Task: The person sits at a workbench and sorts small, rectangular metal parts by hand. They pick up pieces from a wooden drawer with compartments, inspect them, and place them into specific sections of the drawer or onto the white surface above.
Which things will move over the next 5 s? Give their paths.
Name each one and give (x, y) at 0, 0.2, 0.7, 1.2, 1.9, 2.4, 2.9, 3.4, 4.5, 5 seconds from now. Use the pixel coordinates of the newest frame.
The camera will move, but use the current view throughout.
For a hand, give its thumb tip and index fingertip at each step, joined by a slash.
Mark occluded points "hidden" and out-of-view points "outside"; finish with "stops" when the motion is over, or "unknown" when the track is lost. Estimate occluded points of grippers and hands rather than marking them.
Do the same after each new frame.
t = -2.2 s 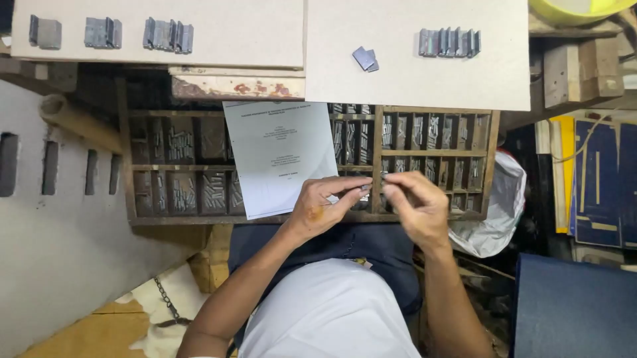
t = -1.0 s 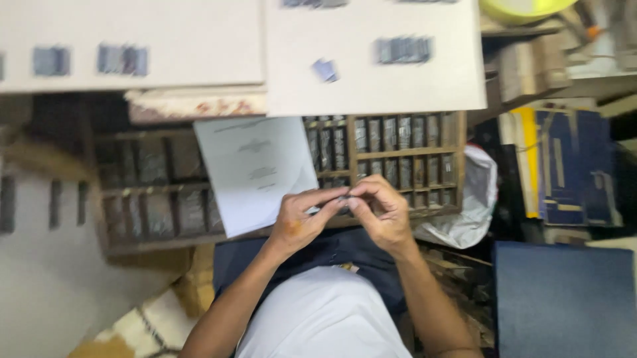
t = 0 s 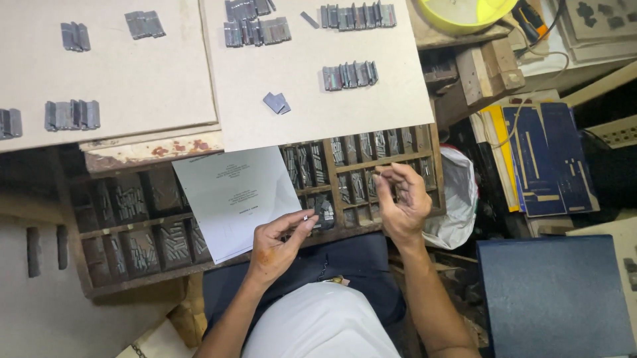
printed white paper sheet: (237, 202) (237, 202) (237, 202) (237, 202) (237, 202) (237, 202) (237, 202) (237, 202) (171, 199) (133, 163)
small bunch of metal type pieces: (306, 218) (307, 220) (308, 221) (312, 204) (309, 213) (318, 213) (326, 219) (323, 212) (313, 225) (294, 220)
left hand: (313, 224)/(312, 212) (314, 226)/(314, 214) (315, 224)/(316, 213) (312, 207)/(317, 195) (308, 218)/(311, 207) (319, 216)/(321, 203) (320, 223)/(325, 210) (258, 226)/(220, 202) (147, 232)/(143, 224) (99, 150)/(93, 140)
right hand: (379, 176)/(396, 161) (378, 180)/(397, 167) (383, 151)/(383, 146) (339, 175)/(337, 172) (355, 203)/(355, 199) (413, 179)/(419, 168) (329, 227)/(332, 214) (323, 212)/(318, 209) (312, 225)/(310, 220) (293, 220)/(292, 218)

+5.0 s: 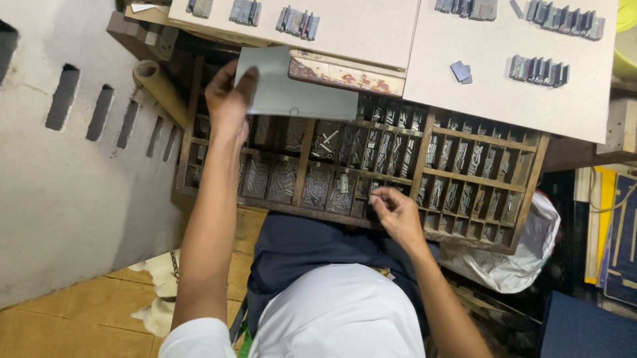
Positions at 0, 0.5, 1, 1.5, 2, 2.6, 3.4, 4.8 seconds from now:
printed white paper sheet: (284, 92) (265, 63) (262, 64) stops
small bunch of metal type pieces: (372, 199) (408, 177) (465, 142) (574, 76) (601, 68) hidden hidden hidden
row of grey metal type pieces: (538, 71) (538, 71) (538, 71) (538, 71) (538, 71) (538, 71) (564, 72) (518, 77)
left hand: (255, 72)/(254, 62) (227, 32)/(222, 23) (236, 50)/(211, 30) (267, 129)/(246, 107) (406, 133)/(415, 112) (522, 86)/(526, 57) (581, 69)/(578, 57) (424, 72)/(464, 53)
right hand: (372, 199)/(371, 197) (371, 157)/(366, 149) (588, 130)/(600, 111) (563, 92)/(578, 41) (591, 84)/(601, 58) (587, 76)/(584, 38) (612, 71)/(619, 44) (533, 89)/(533, 33)

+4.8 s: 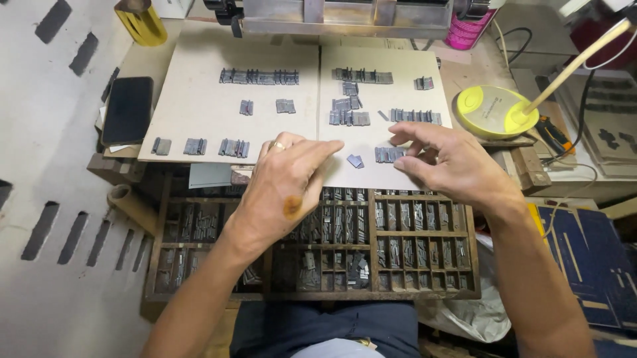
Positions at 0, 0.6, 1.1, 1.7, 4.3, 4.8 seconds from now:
row of grey metal type pieces: (394, 155) (403, 167) (408, 165) (423, 157) hidden hidden
left hand: (322, 164)/(345, 148) (326, 190)/(337, 165) (336, 202)/(346, 177) (363, 212)/(375, 204) unknown
right hand: (401, 162)/(389, 128) (409, 180)/(403, 144) (409, 173)/(411, 147) (422, 171)/(428, 163) unknown

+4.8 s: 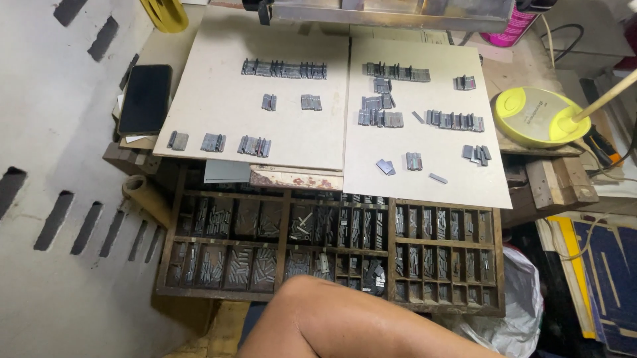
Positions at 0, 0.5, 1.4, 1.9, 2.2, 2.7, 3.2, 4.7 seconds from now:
row of grey metal type pieces: hidden hidden (370, 263) (368, 267) (349, 272) (346, 277) (376, 276) (369, 276)

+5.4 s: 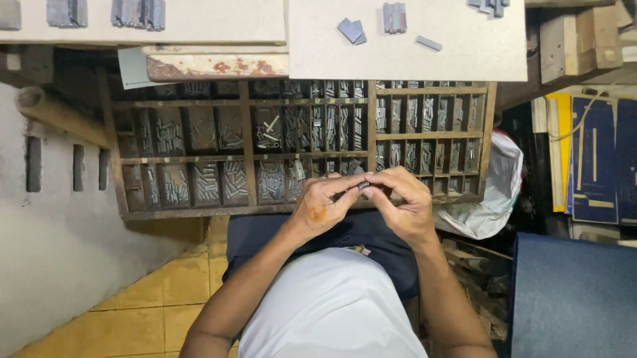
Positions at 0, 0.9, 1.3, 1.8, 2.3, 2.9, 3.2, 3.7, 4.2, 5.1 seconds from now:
row of grey metal type pieces: (363, 185) (320, 211) (323, 198) (338, 193) (338, 198) (360, 187) (365, 189) (362, 192) (360, 192) (353, 194)
left hand: (360, 187)/(370, 174) (326, 213)/(331, 201) (330, 202)/(335, 189) (337, 200)/(341, 188) (343, 204)/(349, 193) (362, 189)/(372, 178) (359, 190)/(372, 176) (352, 198)/(364, 182) (353, 200)/(362, 186) (350, 202)/(357, 189)
right hand: (363, 190)/(366, 179) (242, 138)/(241, 130) (348, 167)/(357, 147) (364, 178)/(378, 159) (417, 191)/(428, 180) (449, 131)/(452, 123) (363, 194)/(366, 181) (367, 192)/(370, 189) (398, 169)/(402, 162) (415, 188)/(432, 178)

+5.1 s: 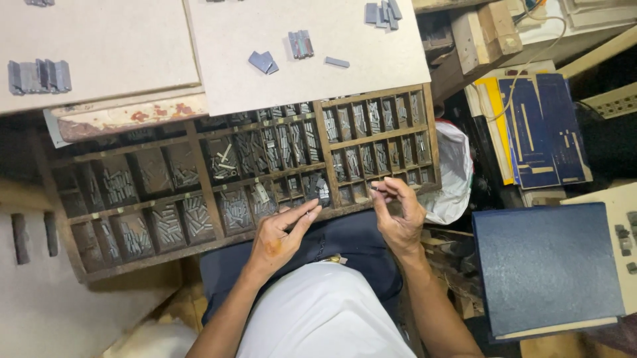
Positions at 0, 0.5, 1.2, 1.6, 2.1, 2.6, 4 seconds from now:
left hand: (313, 215)/(318, 201) (310, 215)/(315, 203) (312, 205)/(319, 192) (316, 205)/(325, 190) (322, 208)/(327, 194) (318, 210)/(320, 199) (308, 215)/(313, 205)
right hand: (373, 189)/(386, 177) (382, 190)/(395, 179) (428, 106)/(433, 101) (428, 118)/(435, 110) (429, 132)/(434, 126) (446, 120)/(443, 114) (424, 116)/(419, 107)

